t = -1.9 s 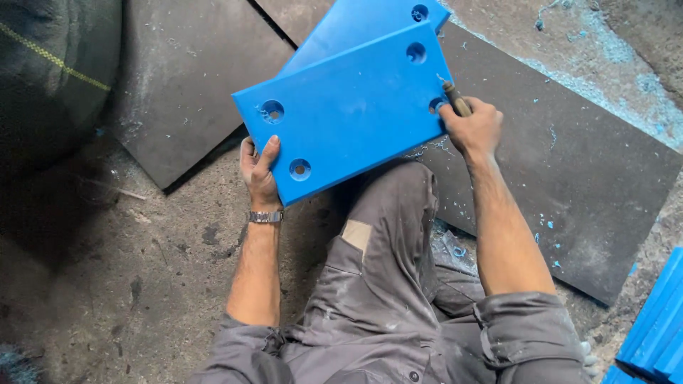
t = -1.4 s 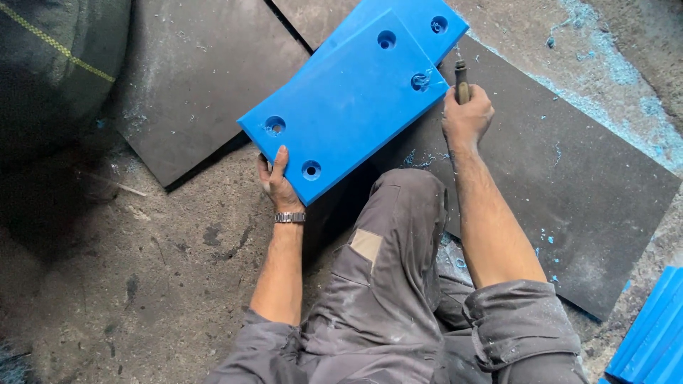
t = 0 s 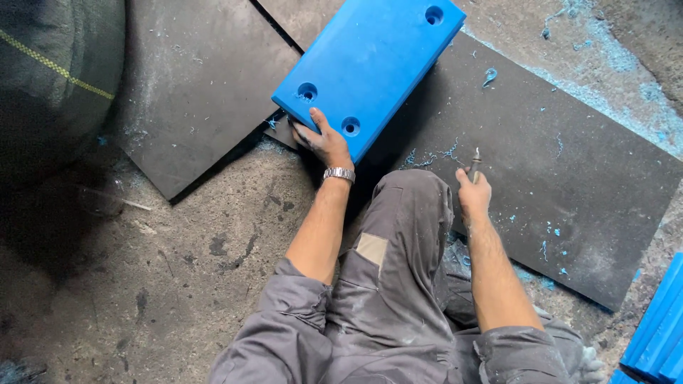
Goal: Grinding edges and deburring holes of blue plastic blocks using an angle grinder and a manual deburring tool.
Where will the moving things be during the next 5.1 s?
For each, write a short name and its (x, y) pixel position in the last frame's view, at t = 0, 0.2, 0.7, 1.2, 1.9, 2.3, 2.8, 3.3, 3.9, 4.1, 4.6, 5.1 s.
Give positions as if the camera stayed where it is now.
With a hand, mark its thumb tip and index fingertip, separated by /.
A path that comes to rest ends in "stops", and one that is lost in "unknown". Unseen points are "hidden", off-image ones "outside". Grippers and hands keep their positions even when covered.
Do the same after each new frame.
blue plastic block with four holes: (370, 59) (378, 59) (394, 58) (389, 48) (416, 86) stops
manual deburring tool: (473, 171) (477, 191) (488, 217) (490, 221) (474, 237) (464, 256) (526, 304) stops
blue plastic block with four holes: hidden hidden hidden hidden hidden hidden outside outside outside outside (527, 325) (507, 245)
left hand: (313, 109)/(290, 117) (321, 105)/(291, 113) (343, 102)/(294, 98) (314, 80)/(290, 61) (359, 75)/(332, 56) (496, 226)/(491, 218) (467, 237)/(457, 231) (567, 363)/(560, 352) outside outside (528, 284)/(514, 275) (531, 279)/(546, 257)
right hand: (461, 170)/(467, 170) (462, 191)/(464, 192) (471, 213)/(471, 214) (472, 218)/(473, 217) (463, 236)/(470, 241) (456, 261)/(462, 250) (536, 351)/(560, 356) outside outside outside outside (555, 294)/(572, 281)

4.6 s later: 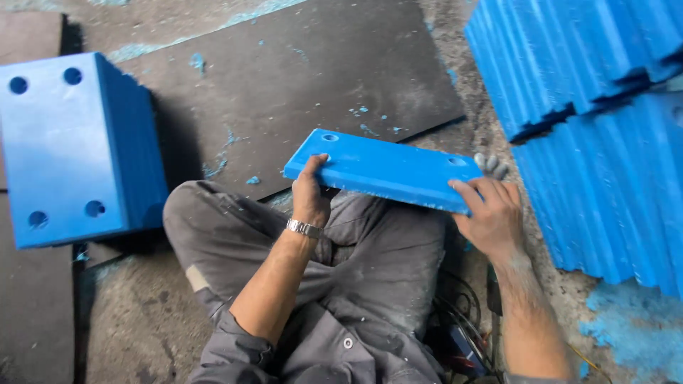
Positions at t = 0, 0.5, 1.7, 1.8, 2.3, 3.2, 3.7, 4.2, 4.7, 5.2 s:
blue plastic block with four holes: (386, 171) (320, 138) (299, 135) (303, 136) (324, 132) (333, 128) (338, 126) (337, 127) (333, 126) (341, 125)
green and silver angle grinder: hidden hidden (497, 249) (495, 242) (492, 175) (443, 141) (448, 135) (432, 138) (382, 144) (378, 149)
left hand: (324, 157)/(327, 157) (315, 155)/(299, 131) (299, 145)/(289, 130) (299, 147)/(284, 132) (288, 148)/(266, 132) stops
right hand: (457, 208)/(454, 183) (378, 129)/(371, 109) (479, 258)/(503, 256) (481, 255)/(501, 250) (500, 200)/(484, 187) (430, 152)/(446, 138) (434, 147)/(452, 134) (420, 155)/(440, 135) (377, 164)/(397, 141) (374, 166)/(395, 146)

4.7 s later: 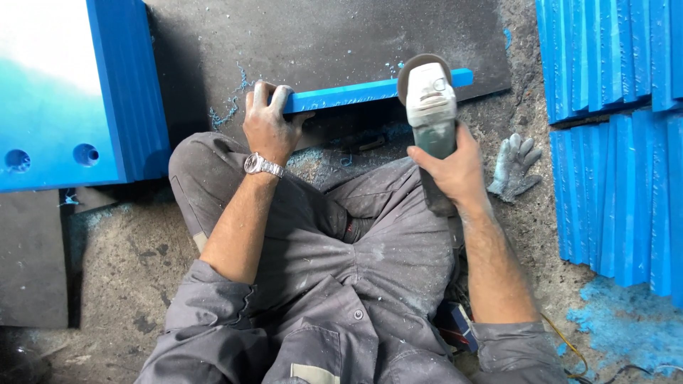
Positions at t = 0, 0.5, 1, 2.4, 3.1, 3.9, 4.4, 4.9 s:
blue plastic block with four holes: (365, 94) (370, 95) (372, 86) (374, 77) (375, 79) (376, 93) (381, 110) (361, 108)
green and silver angle grinder: (433, 133) (434, 137) (435, 129) (325, 132) (333, 134) (368, 150) (541, 155) (467, 166)
left hand: (309, 113)/(292, 92) (309, 114)/(295, 92) (300, 105)/(282, 84) (287, 105)/(279, 76) (286, 107)/(282, 78) (287, 117)/(285, 90) (307, 123)/(292, 97) (334, 118)/(330, 104)
right hand: (415, 150)/(440, 127) (411, 152)/(436, 131) (408, 143)/(435, 124) (310, 157)/(332, 122) (314, 161)/(342, 124) (355, 169)/(364, 149) (527, 153)/(528, 142) (454, 183)/(465, 162)

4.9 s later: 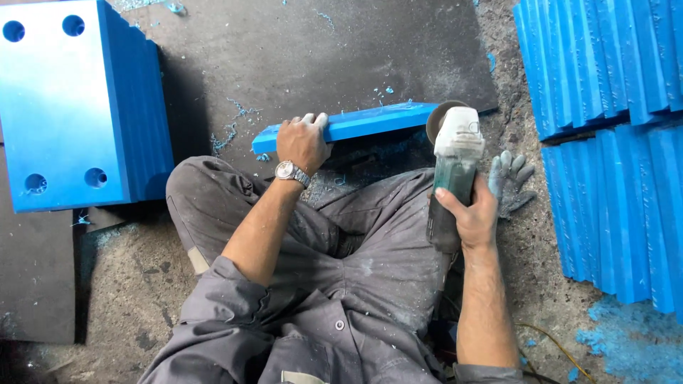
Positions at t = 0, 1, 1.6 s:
blue plastic block with four holes: (352, 126) (357, 125) (329, 99)
green and silver angle grinder: (454, 176) (514, 179) (508, 239)
left hand: (327, 137)/(323, 123) (334, 134)/(332, 119) (401, 90)/(397, 63)
right hand: (441, 192)/(452, 173) (491, 189)/(502, 174) (499, 253)/(503, 232)

